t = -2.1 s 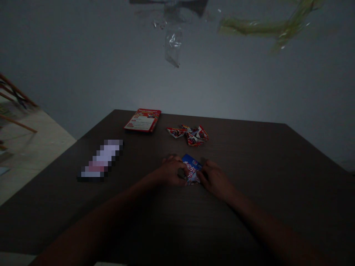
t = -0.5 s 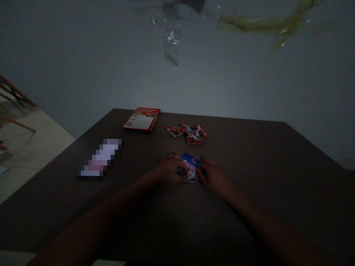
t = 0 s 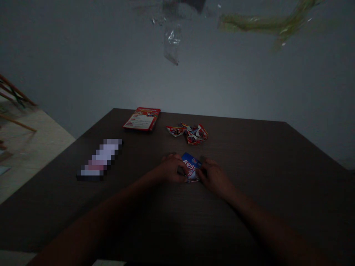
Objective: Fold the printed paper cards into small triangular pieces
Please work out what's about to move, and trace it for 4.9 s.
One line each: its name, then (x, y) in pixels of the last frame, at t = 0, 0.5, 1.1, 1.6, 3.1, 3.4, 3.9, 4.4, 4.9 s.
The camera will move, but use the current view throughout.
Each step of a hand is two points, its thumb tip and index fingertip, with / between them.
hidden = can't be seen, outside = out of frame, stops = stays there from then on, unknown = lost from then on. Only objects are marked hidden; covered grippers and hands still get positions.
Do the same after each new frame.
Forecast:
left hand: (187, 181)/(188, 174) (186, 182)/(188, 174) (186, 182)/(187, 174) (186, 182)/(187, 174) (186, 183)/(197, 173) stops

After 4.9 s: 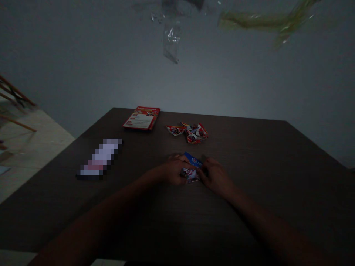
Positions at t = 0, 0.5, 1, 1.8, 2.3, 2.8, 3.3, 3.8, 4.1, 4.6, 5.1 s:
left hand: (186, 183)/(197, 170) (187, 183)/(197, 170) (188, 183)/(196, 169) (187, 183)/(196, 170) (186, 183)/(195, 170) (188, 182)/(197, 170) (187, 182)/(196, 169) (186, 182)/(196, 169) (186, 182)/(196, 170) (185, 166)/(189, 158) (182, 164)/(190, 164)
right hand: (198, 170)/(201, 173) (193, 179)/(200, 171) (193, 179)/(201, 169) (203, 177)/(207, 169) (214, 175)/(214, 170) (202, 182)/(196, 177) (196, 189)/(194, 188) (212, 183)/(216, 189) (212, 176)/(211, 178) (207, 180)/(200, 176) (216, 167)/(207, 157)

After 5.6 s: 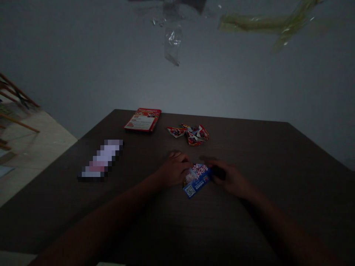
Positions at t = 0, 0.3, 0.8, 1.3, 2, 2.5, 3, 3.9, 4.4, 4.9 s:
left hand: (188, 170)/(194, 168) (191, 172)/(193, 170) (194, 183)/(195, 171) (196, 193)/(196, 170) (198, 190)/(197, 170) (197, 185)/(197, 172) (191, 184)/(190, 177) (193, 175)/(189, 175) (191, 173)/(186, 171) (190, 172)/(185, 172)
right hand: (214, 177)/(205, 164) (209, 187)/(203, 170) (208, 187)/(203, 172) (208, 187)/(203, 177) (208, 186)/(202, 176) (206, 187)/(199, 177) (206, 180)/(202, 179) (204, 174)/(207, 176) (204, 172)/(205, 171) (197, 173)/(203, 166)

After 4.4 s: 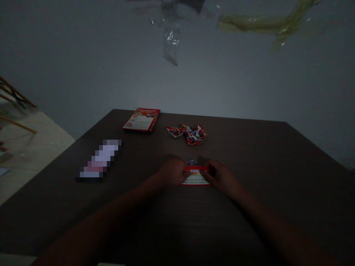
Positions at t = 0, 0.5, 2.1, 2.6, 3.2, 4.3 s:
blue and red printed paper card: (195, 174) (194, 173) (193, 174) (193, 173) (199, 173) (201, 166)
right hand: (203, 172)/(204, 171) (195, 172)/(202, 165) (214, 173)/(214, 165) (211, 172)/(211, 166) (210, 166)/(210, 160) (214, 164)/(213, 157)

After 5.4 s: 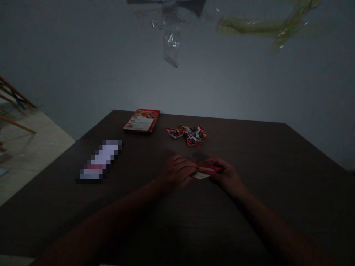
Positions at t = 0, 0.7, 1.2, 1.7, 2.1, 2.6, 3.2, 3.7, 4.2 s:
blue and red printed paper card: (204, 170) (197, 163) (199, 163) (204, 172) (203, 178) (199, 177) (197, 171) stops
left hand: (194, 174)/(197, 171) (194, 171)/(189, 165) (184, 168)/(187, 152) (191, 180)/(204, 168) (193, 186)/(202, 176) (193, 185)/(193, 179) (191, 177)/(188, 175) (191, 173)/(188, 172) (192, 176)/(195, 169)
right hand: (207, 174)/(206, 163) (211, 169)/(213, 166) (214, 165)/(216, 161) (212, 164)/(210, 155) (204, 167)/(202, 159) (202, 191)/(198, 178) (204, 178)/(201, 176) (204, 174)/(205, 176) (203, 175)/(207, 179)

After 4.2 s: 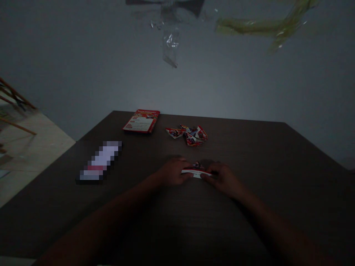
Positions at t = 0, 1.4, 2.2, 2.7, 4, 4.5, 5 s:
left hand: (192, 176)/(195, 170) (193, 171)/(195, 170) (191, 171)/(193, 169) (194, 174)/(192, 167) (188, 175)/(189, 166) (182, 174)/(183, 166) (179, 175)/(181, 166)
right hand: (203, 175)/(207, 179) (201, 173)/(205, 174) (201, 172)/(204, 172) (201, 172)/(205, 172) (204, 176)/(207, 171) (211, 178)/(213, 173) (218, 178)/(217, 174)

